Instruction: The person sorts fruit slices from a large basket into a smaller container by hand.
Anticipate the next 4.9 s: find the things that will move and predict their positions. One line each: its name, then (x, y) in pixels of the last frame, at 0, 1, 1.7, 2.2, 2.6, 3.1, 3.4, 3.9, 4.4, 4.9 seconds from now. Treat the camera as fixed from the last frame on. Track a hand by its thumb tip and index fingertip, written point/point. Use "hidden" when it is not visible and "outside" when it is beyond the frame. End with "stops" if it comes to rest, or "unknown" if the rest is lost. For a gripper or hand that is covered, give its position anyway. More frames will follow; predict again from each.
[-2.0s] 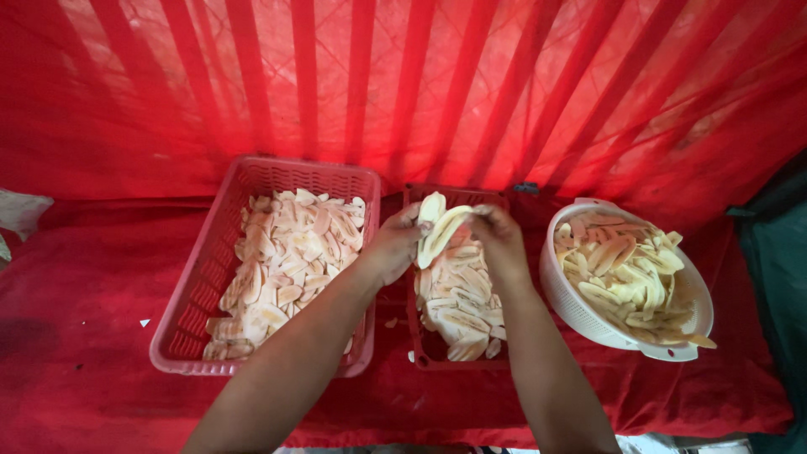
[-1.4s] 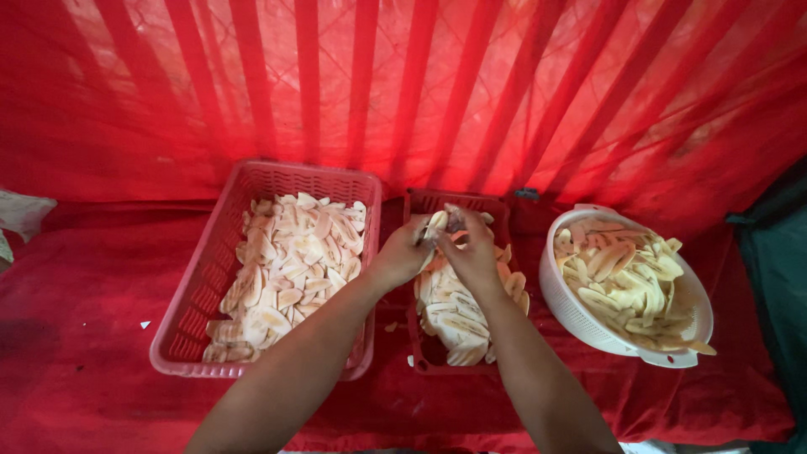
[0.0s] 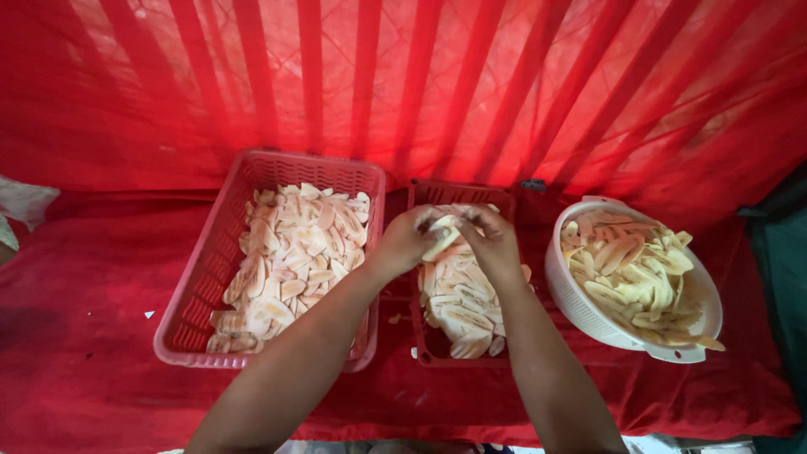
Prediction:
handful of banana slices: hidden hidden (284, 285) (260, 260) (355, 207) (400, 202) (405, 207) (412, 210) (424, 228) (424, 227)
left hand: (443, 235)/(446, 222) (305, 341)/(325, 281) (290, 299)/(306, 268) (271, 253)/(271, 253) (336, 178)/(353, 179) (380, 179)/(406, 176) (379, 182)/(408, 181) (385, 183)/(421, 183) (409, 203)/(435, 205) (400, 194)/(434, 199)
right hand: (456, 221)/(454, 209) (472, 217)/(474, 214) (466, 220)/(468, 218) (467, 219)/(468, 216) (446, 224)/(444, 213) (408, 241)/(413, 210) (468, 193)/(465, 183) (442, 216)/(445, 191) (445, 224)/(451, 211) (502, 196)/(496, 193)

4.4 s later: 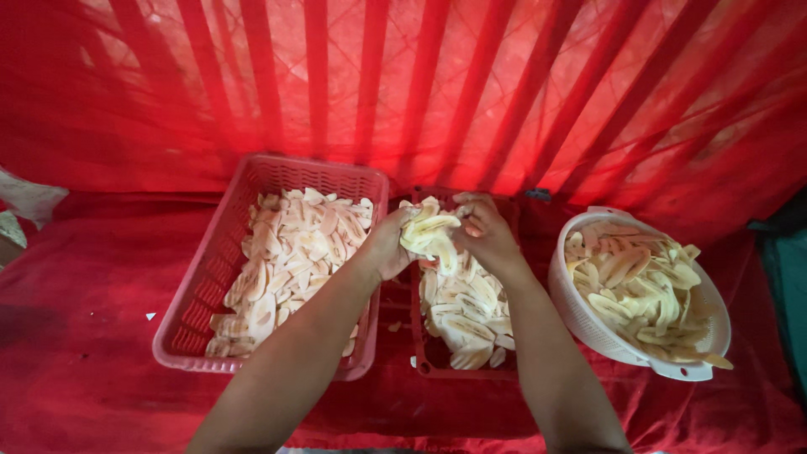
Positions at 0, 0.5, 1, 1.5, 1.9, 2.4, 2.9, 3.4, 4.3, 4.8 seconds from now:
handful of banana slices: (429, 233) (428, 232) (419, 222) (431, 226) (434, 237) (440, 241) (420, 222) (429, 222) (417, 208) (432, 220)
left hand: (414, 208)/(439, 210) (404, 199)/(439, 205) (399, 200)/(418, 208) (401, 200)/(437, 206) (415, 205)/(447, 216) (418, 207)/(456, 219) (412, 205)/(430, 193) (417, 213)/(430, 194) (413, 215)/(416, 180) (435, 236)/(432, 194)
right hand: (449, 229)/(456, 216) (507, 202)/(501, 198) (411, 250)/(418, 218) (467, 217)/(473, 202) (467, 215)/(469, 202) (504, 197)/(500, 196) (436, 228)/(445, 209) (468, 223)/(469, 209) (479, 215)/(473, 214) (459, 220)/(458, 211)

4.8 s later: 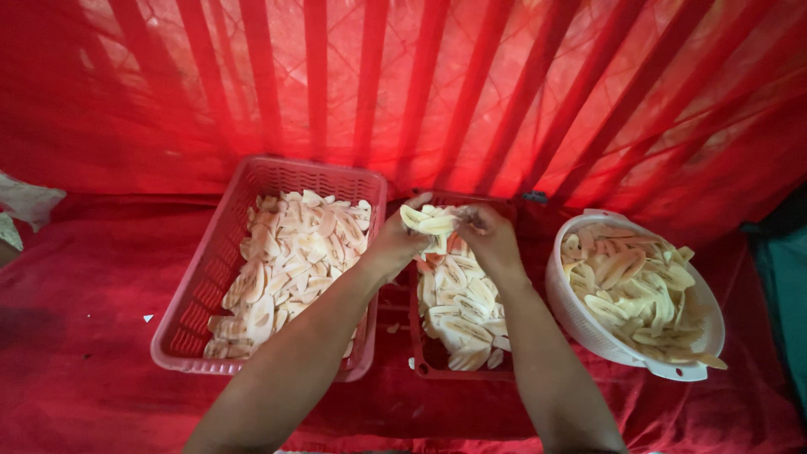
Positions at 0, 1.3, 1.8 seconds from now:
left hand: (434, 240)/(430, 197) (420, 225)/(433, 203) (423, 216)/(437, 215)
right hand: (458, 224)/(456, 214) (478, 218)/(476, 212) (479, 210)/(478, 211)

